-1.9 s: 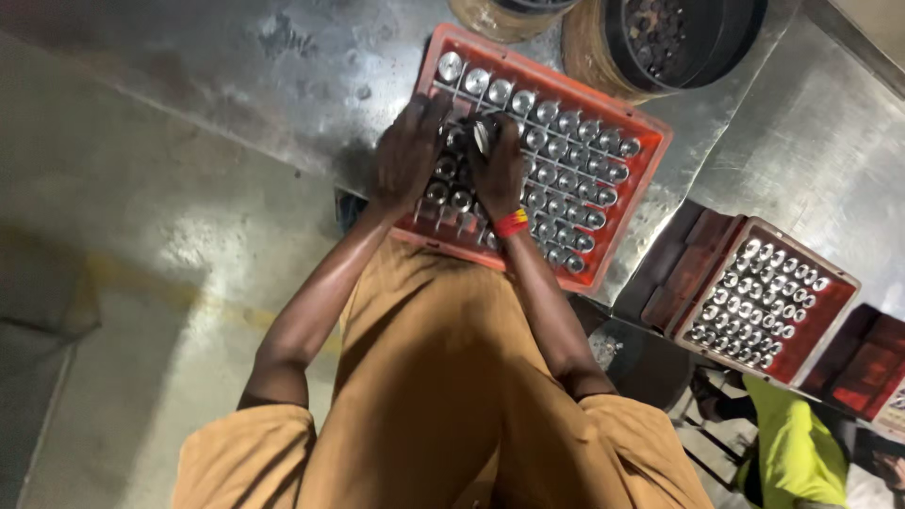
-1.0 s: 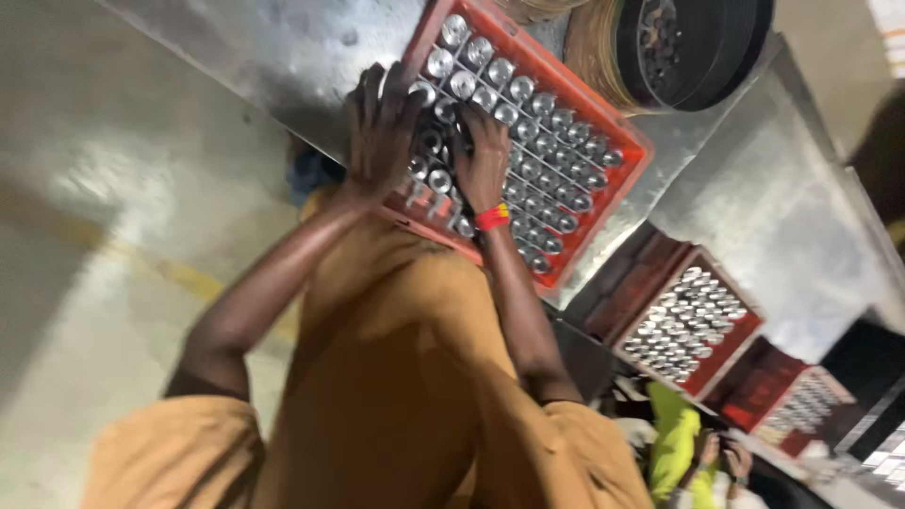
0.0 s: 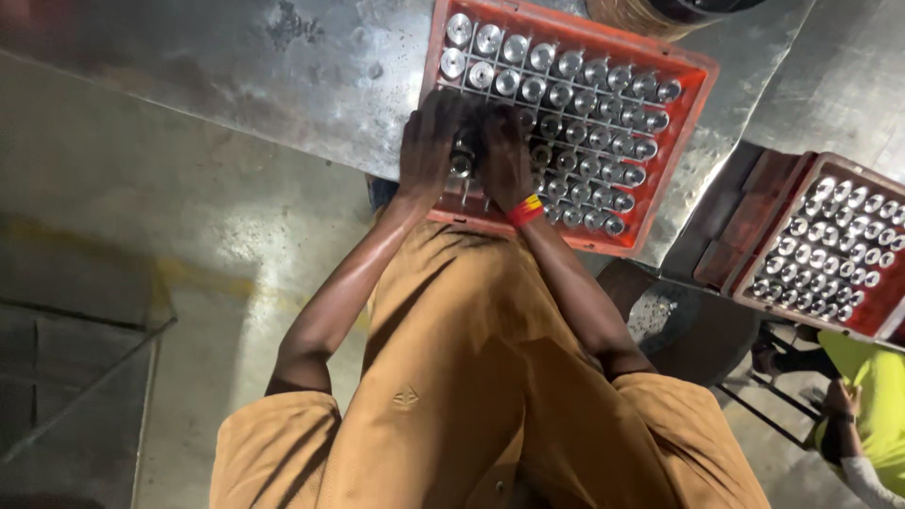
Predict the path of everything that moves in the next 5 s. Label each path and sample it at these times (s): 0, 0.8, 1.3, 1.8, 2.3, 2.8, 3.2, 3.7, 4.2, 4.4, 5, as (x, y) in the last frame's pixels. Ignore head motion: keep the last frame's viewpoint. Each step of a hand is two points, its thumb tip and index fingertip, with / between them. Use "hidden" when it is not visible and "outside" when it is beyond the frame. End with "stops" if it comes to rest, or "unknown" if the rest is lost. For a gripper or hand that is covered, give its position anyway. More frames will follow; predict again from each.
silver metal cylinder: hidden hidden (407, 116) (422, 120) (437, 124) stops
silver metal cylinder: hidden hidden (417, 153) (411, 153) (405, 154) (399, 154) (421, 165) hidden hidden hidden hidden
silver metal cylinder: hidden hidden (441, 158) (431, 165) (422, 171) (451, 164) (433, 173) hidden hidden hidden hidden
silver metal cylinder: (515, 48) (515, 48) (515, 48) (515, 48) (515, 48) (515, 48) (515, 48) (512, 45) (504, 57) (499, 58) (509, 43)
silver metal cylinder: (543, 57) (543, 57) (543, 57) (543, 57) (543, 57) (543, 57) (543, 57) (541, 55) (608, 69) (550, 82) (537, 54)
left hand: (439, 138)/(454, 96) (425, 138)/(415, 103) (391, 121)/(381, 100) (413, 153)/(420, 119) (414, 156)/(407, 134) (410, 152)/(401, 129) (419, 164)/(425, 151) (516, 51)/(505, 12) (507, 37)/(512, 27) (491, 76)/(495, 41) (509, 77)/(493, 54)
right hand: (487, 145)/(477, 110) (447, 140)/(444, 119) (444, 134)/(451, 111) (417, 190)/(430, 130) (421, 188)/(428, 149) (437, 168)/(451, 136) (418, 203)/(435, 176) (516, 44)/(534, 29) (616, 39)/(604, 22) (534, 77)/(554, 60) (514, 82)/(520, 72)

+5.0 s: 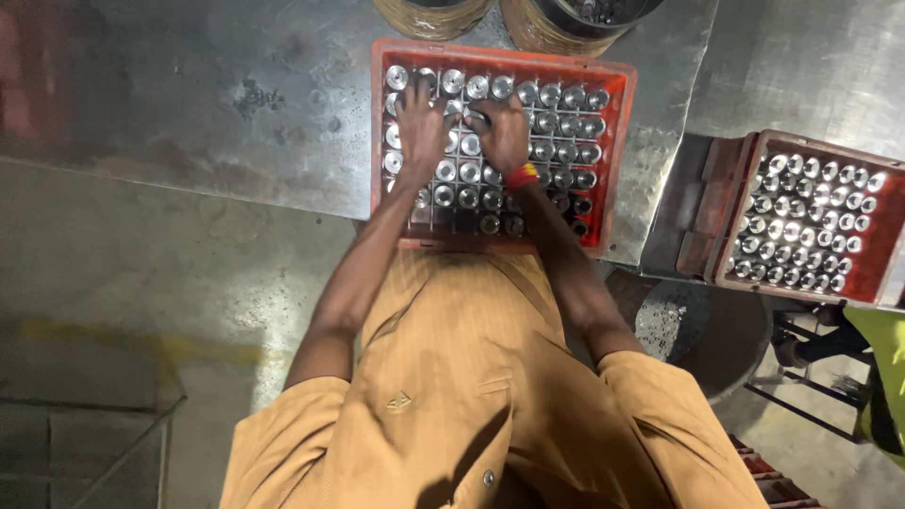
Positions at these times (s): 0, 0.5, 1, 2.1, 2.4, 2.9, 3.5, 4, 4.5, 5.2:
silver metal cylinder: (477, 115) (493, 134) (474, 118) (474, 118) (474, 118) (474, 118) (474, 118) (474, 118) hidden hidden
silver metal cylinder: (470, 171) (470, 171) hidden (471, 173) (518, 171) (471, 173) (471, 173) (471, 173) hidden hidden
silver metal cylinder: (468, 197) (468, 197) hidden hidden hidden (468, 191) (519, 199) (489, 212) hidden hidden
silver metal cylinder: (502, 88) (502, 88) (502, 88) (502, 88) (502, 88) (502, 88) (502, 88) (502, 88) (498, 85) (483, 95)
left hand: (462, 113)/(444, 96) (439, 138)/(441, 108) (456, 150)/(438, 126) (430, 186)/(435, 159) (426, 145)/(421, 138) (444, 202)/(448, 179) (442, 195)/(437, 174) (443, 210)/(451, 187) (512, 85)/(494, 74) (466, 124)/(496, 78)
right hand: (464, 116)/(468, 107) (482, 136)/(499, 110) (464, 152)/(470, 138) (470, 183)/(468, 169) (528, 171)/(531, 149) (487, 206)/(485, 189) (515, 201)/(524, 182) (487, 201)/(489, 189) (523, 91)/(526, 61) (533, 121)/(540, 102)

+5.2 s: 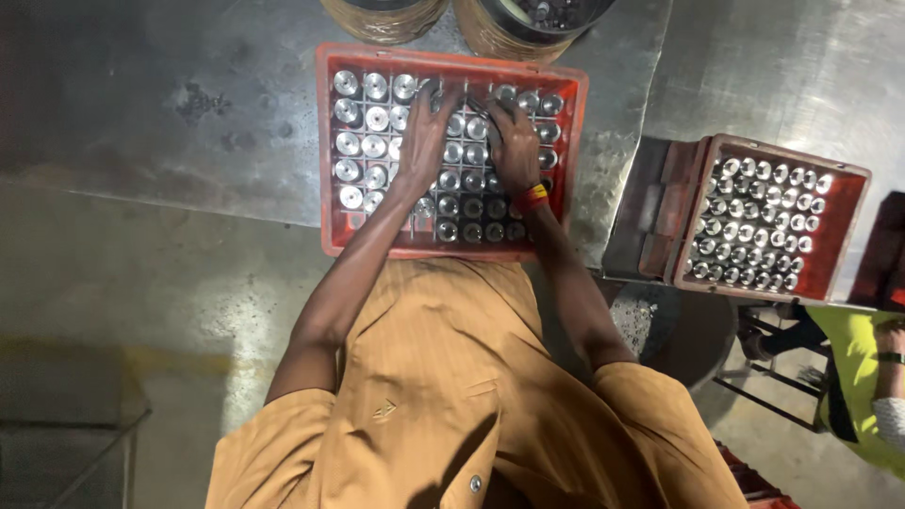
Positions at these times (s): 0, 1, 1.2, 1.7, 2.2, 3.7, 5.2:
silver metal cylinder: (455, 124) (437, 126) (451, 126) (451, 126) (451, 126) (451, 126) hidden
left hand: (426, 128)/(454, 82) (450, 145)/(458, 118) (446, 147)/(457, 133) (453, 167)/(441, 152) (437, 178)/(454, 149) (433, 227)/(445, 198) (450, 229)/(448, 197)
right hand: (493, 125)/(499, 106) (477, 149)/(498, 127) (504, 144)/(504, 130) (511, 165)/(513, 148) (479, 180)/(476, 168) (474, 221)/(464, 210) (505, 238)/(503, 214)

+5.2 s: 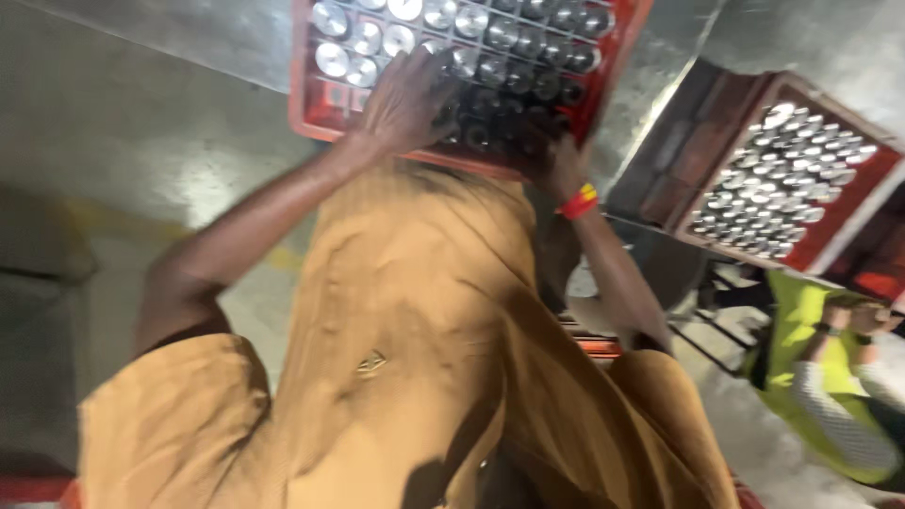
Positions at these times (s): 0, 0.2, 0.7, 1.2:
left hand: (448, 127)/(452, 87) (448, 115)/(462, 83) (447, 101)/(448, 78) (422, 159)/(450, 124)
right hand: (508, 151)/(512, 121) (493, 150)/(494, 132) (494, 148)/(503, 134) (479, 151)/(474, 133)

